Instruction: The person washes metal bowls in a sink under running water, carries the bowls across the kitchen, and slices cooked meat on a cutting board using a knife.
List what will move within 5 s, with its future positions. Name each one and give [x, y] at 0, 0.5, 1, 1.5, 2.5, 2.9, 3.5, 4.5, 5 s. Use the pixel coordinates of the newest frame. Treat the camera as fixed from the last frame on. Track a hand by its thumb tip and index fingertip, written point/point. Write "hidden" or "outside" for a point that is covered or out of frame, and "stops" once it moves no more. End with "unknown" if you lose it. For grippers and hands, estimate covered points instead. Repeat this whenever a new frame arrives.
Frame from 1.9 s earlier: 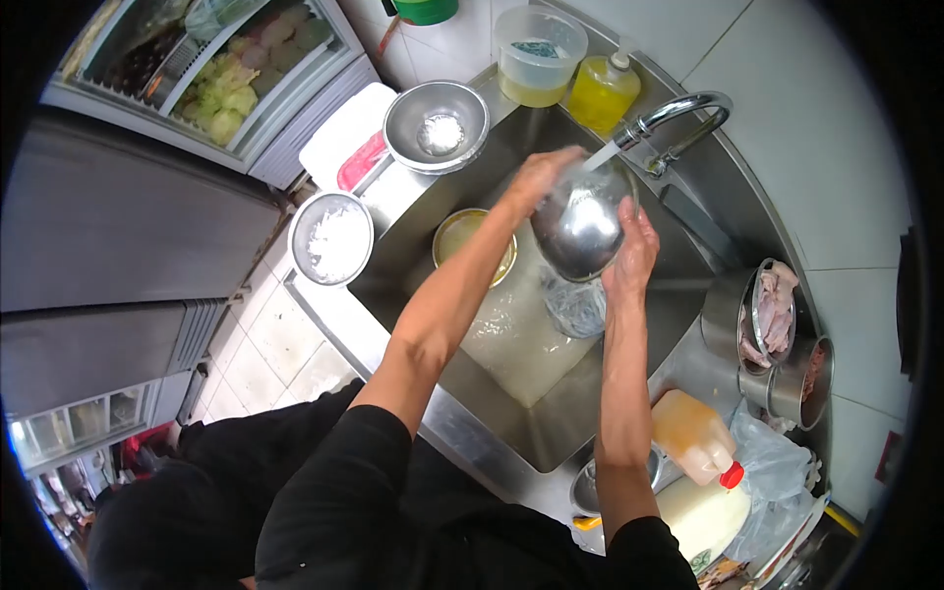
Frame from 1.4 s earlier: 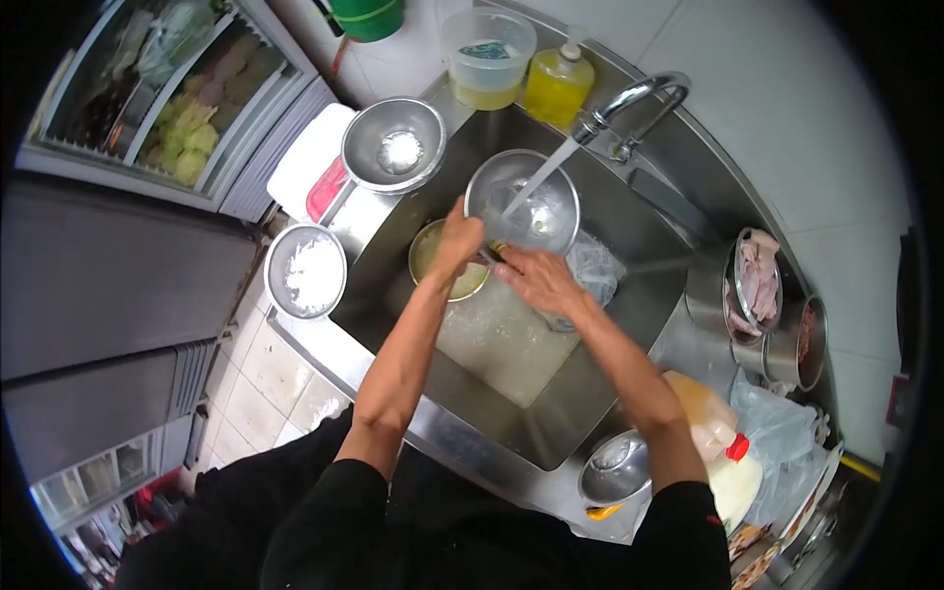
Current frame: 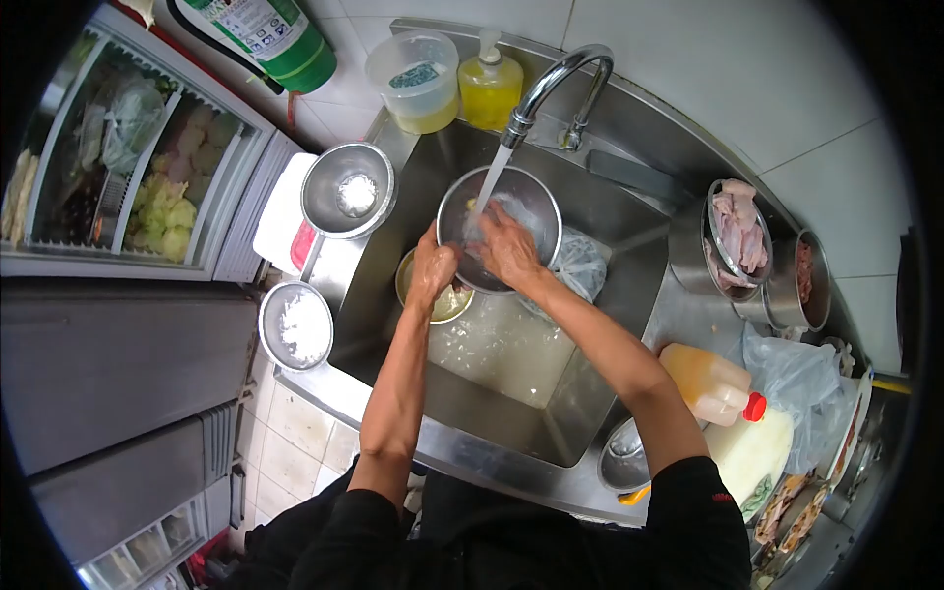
large steel mixing bowl: [499, 229] [497, 241] [494, 247] [485, 239] [516, 237] [475, 235] [493, 212] [472, 194] [469, 308]
left hand: [453, 252]/[459, 225] [453, 265]/[460, 236] [452, 271]/[458, 242] [442, 251]/[447, 239] [454, 289]/[459, 291] [457, 189]/[460, 176] [452, 211]/[477, 203] [430, 238]/[414, 189] [445, 354]/[467, 358]
right hand: [476, 247]/[480, 208] [473, 238]/[489, 207] [470, 241]/[479, 212] [476, 300]/[478, 263] [539, 202]/[532, 210] [487, 196]/[486, 212] [503, 184]/[499, 184] [446, 252]/[444, 216] [484, 221]/[488, 208]

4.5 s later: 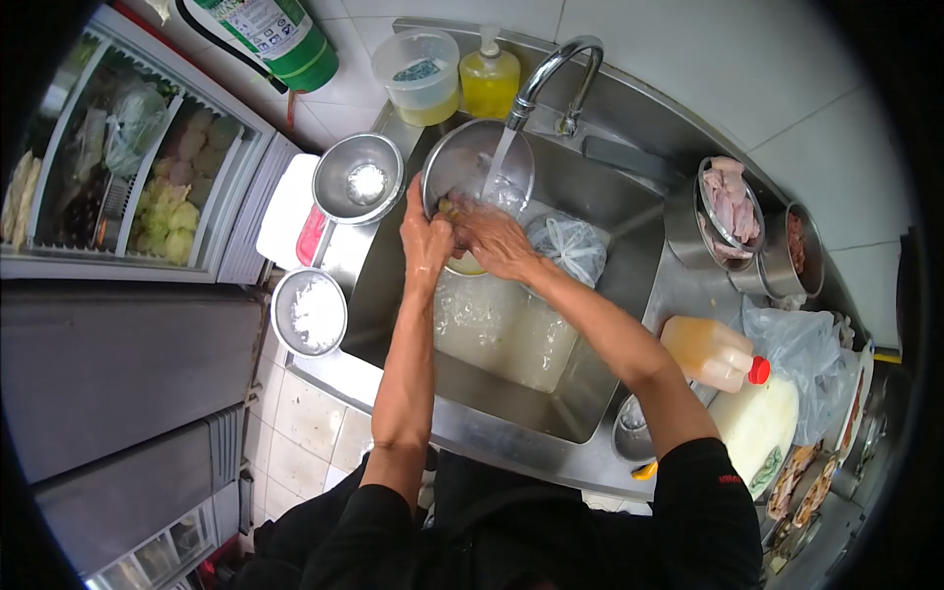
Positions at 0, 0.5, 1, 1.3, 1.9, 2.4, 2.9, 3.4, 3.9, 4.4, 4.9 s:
large steel mixing bowl: [478, 177] [479, 288] [335, 391] [309, 355] stops
small steel bowl: [308, 311] [308, 311] [319, 304] [466, 238] [461, 204] [482, 178] [488, 177] [480, 176] [490, 163] [494, 179] [510, 171]
left hand: [440, 218]/[424, 173] [456, 334]/[478, 336] [333, 440]/[341, 437] [312, 401]/[320, 401] [452, 253]/[445, 248] [457, 179]/[457, 185] [477, 150]/[485, 152] [445, 187]/[448, 184] [473, 178]/[469, 148] [463, 178]/[464, 149] [489, 174]/[488, 141]
right hand: [455, 233]/[451, 200] [488, 205]/[491, 194] [357, 300]/[357, 288] [503, 240]/[497, 231] [501, 219]/[498, 202] [483, 230]/[481, 217] [510, 159]/[505, 170] [495, 239]/[484, 227] [491, 220]/[484, 215] [500, 213]/[491, 205] [512, 213]/[488, 168]

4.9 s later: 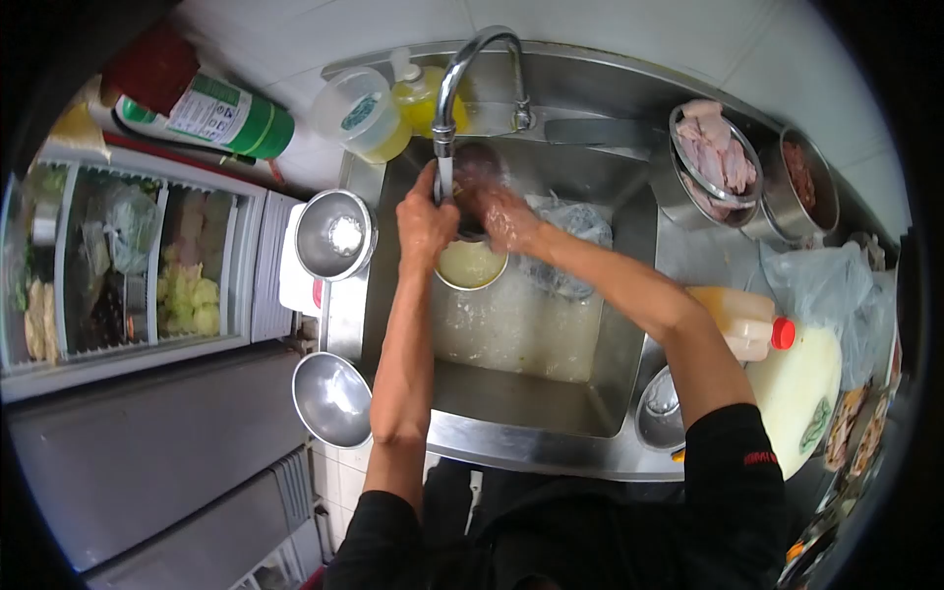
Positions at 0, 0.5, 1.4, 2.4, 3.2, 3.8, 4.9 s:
large steel mixing bowl: [332, 398] [332, 398] [332, 398] [348, 393] [301, 377] [409, 425] [673, 383]
small steel bowl: [469, 189] [461, 193] [453, 239] hidden hidden [592, 397] [779, 412]
stack of small steel bowls: [335, 235] [335, 235] [335, 235] hidden [440, 310] [601, 413] [766, 431]
left hand: [445, 202]/[437, 167] [433, 216]/[427, 195] [458, 274]/[478, 281] [335, 422]/[345, 425] [299, 417]/[268, 413] [394, 452]/[391, 438] [631, 416]/[631, 410]
right hand: [489, 226]/[450, 191] [494, 246]/[469, 236] [486, 175]/[490, 165] [493, 145]/[522, 129] [463, 337]/[456, 331] [617, 422]/[636, 390] [761, 438]/[754, 424]

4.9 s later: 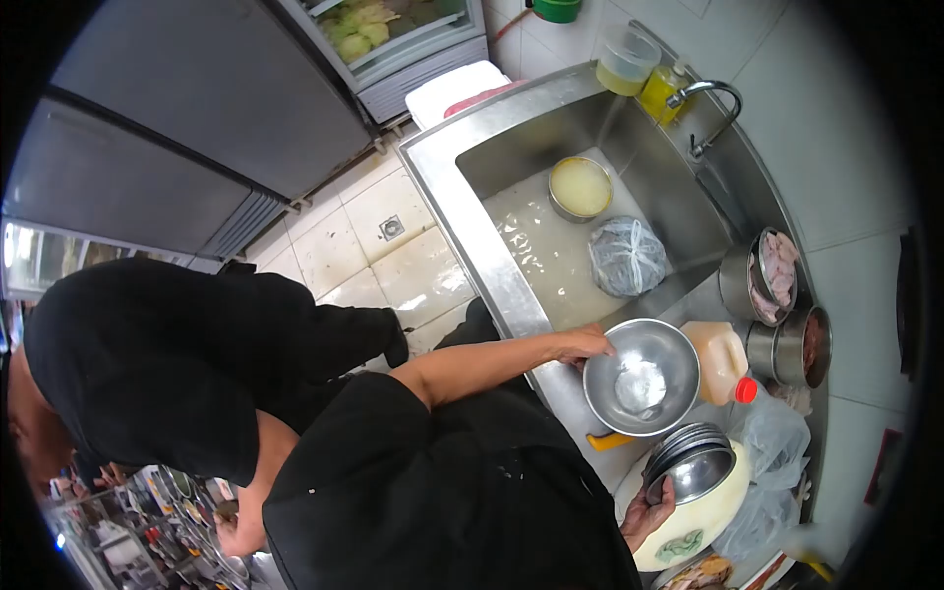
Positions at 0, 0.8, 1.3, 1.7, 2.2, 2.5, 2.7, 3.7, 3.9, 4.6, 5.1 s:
large steel mixing bowl: [642, 376] [414, 105] [243, 116] [256, 154] [253, 221] [227, 245] [213, 254] [185, 296] [178, 321] [154, 400] [145, 441]
small steel bowl: [696, 471] [618, 252] [488, 103] [355, 102] hidden hidden hidden [224, 238] [211, 250] [151, 312] [140, 358]
stack of small steel bowls: [689, 463] [589, 240] [453, 100] [343, 100] [307, 183] [284, 195] [271, 203] [217, 238] [204, 250] [146, 314] [134, 360]
left hand: [612, 353]/[609, 356] [403, 141]/[415, 139] [227, 148]/[233, 153] [235, 178]/[245, 186] [237, 241]/[248, 244] [220, 255]/[227, 258] [207, 259]/[213, 264] [177, 303]/[184, 303] [167, 321]/[173, 322] [142, 401]/[148, 402] [131, 438]/[137, 438]
right hand: [670, 480]/[668, 468] [590, 275]/[588, 273] [464, 122]/[468, 130] [356, 97]/[361, 96] [303, 185]/[297, 189] [272, 243]/[272, 247] [266, 261]/[267, 263] [218, 229]/[221, 225] [205, 240]/[207, 237] [147, 304]/[151, 303] [133, 350]/[136, 350]

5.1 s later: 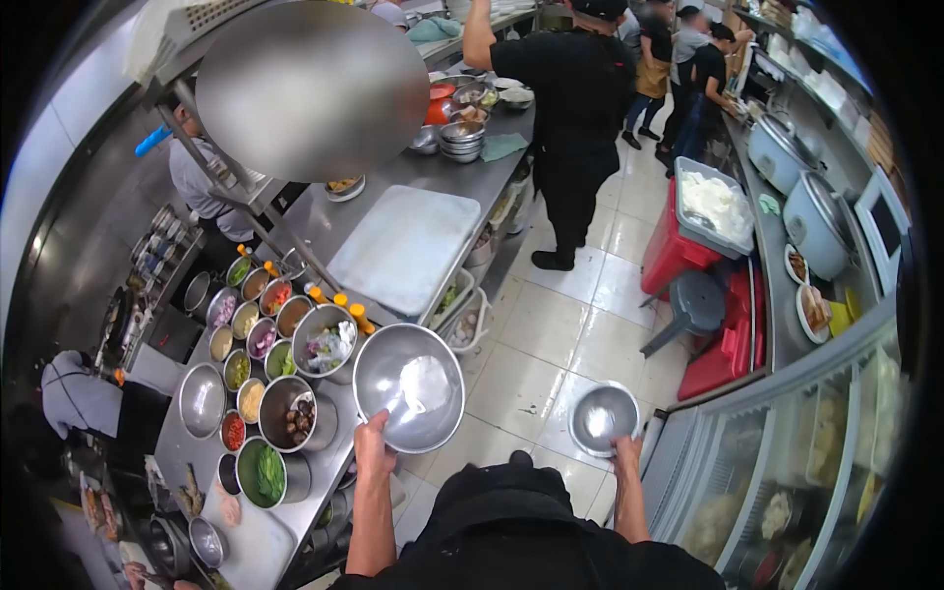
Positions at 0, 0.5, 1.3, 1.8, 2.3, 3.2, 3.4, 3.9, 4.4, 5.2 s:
large steel mixing bowl: [409, 388] [390, 284] [402, 124] [400, 125] [396, 133] [428, 280] [453, 381] [436, 578] outside outside
small steel bowl: [605, 419] [505, 182] [462, 134] [460, 141] [460, 143] [460, 121] [460, 121] [460, 121] hidden hidden
stack of small steel bowls: [605, 420] [502, 175] [463, 125] [461, 128] [462, 133] [462, 128] [462, 128] [462, 128] hidden hidden
left hand: [384, 413]/[393, 409] [375, 302]/[377, 303] [397, 137]/[400, 141] [395, 131]/[396, 137] [394, 144]/[393, 154] [442, 303]/[447, 307] [487, 398]/[487, 402] outside/[478, 589] outside outside
right hand: [614, 440]/[619, 430] [522, 188]/[527, 175] [482, 119]/[481, 118] [479, 120]/[475, 116] [473, 122]/[471, 120] [447, 145]/[444, 139] [423, 233]/[417, 228] [433, 378]/[428, 368] [390, 508]/[384, 495] [406, 555]/[410, 549]

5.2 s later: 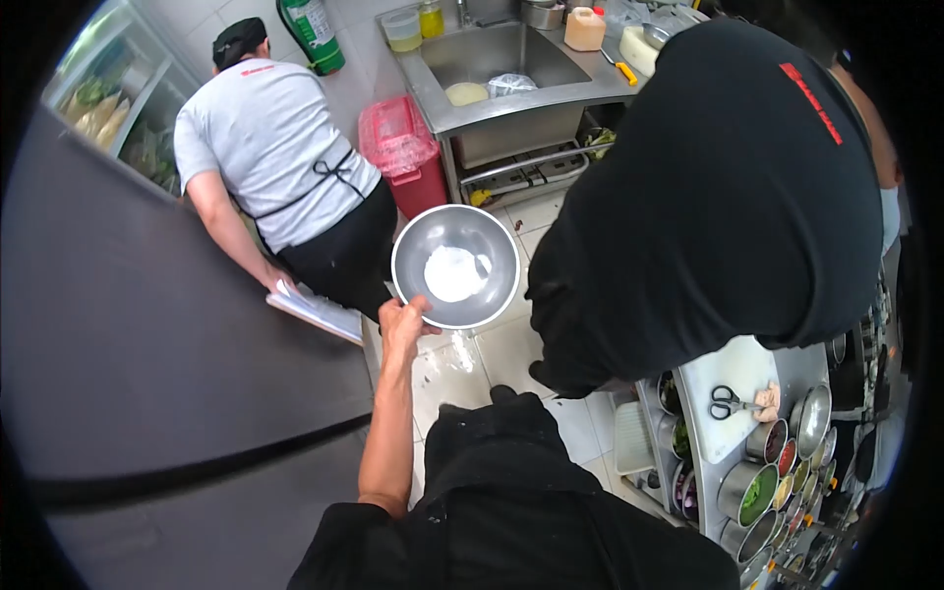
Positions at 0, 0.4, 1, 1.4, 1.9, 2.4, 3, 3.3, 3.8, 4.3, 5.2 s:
large steel mixing bowl: [454, 265] [478, 201] [508, 87] [539, 79] [577, 52] [596, 48] [706, 135] [698, 134] hidden hidden hidden
small steel bowl with food residue: [661, 39] [661, 39] [661, 39] [661, 39] [661, 39] [661, 39] [661, 39] [661, 39] [662, 40] [650, 21] [497, 60]
left hand: [427, 301]/[428, 298] [459, 225]/[463, 230] [489, 110]/[491, 109] [509, 83]/[516, 87] [550, 48]/[553, 58] [578, 42]/[577, 40] [632, 38]/[630, 44] [653, 39]/[648, 45] [659, 46]/[659, 49] [639, 20]/[630, 18] [478, 45]/[471, 51]
right hand: [596, 488]/[596, 490] [572, 461]/[570, 468] [564, 316]/[565, 324] [577, 267]/[577, 277] [583, 229]/[578, 238] [648, 75]/[638, 80] [717, 144]/[717, 149] [701, 141]/[701, 146] [681, 118]/[682, 122] [687, 128]/[688, 131] [690, 132]/[692, 135]

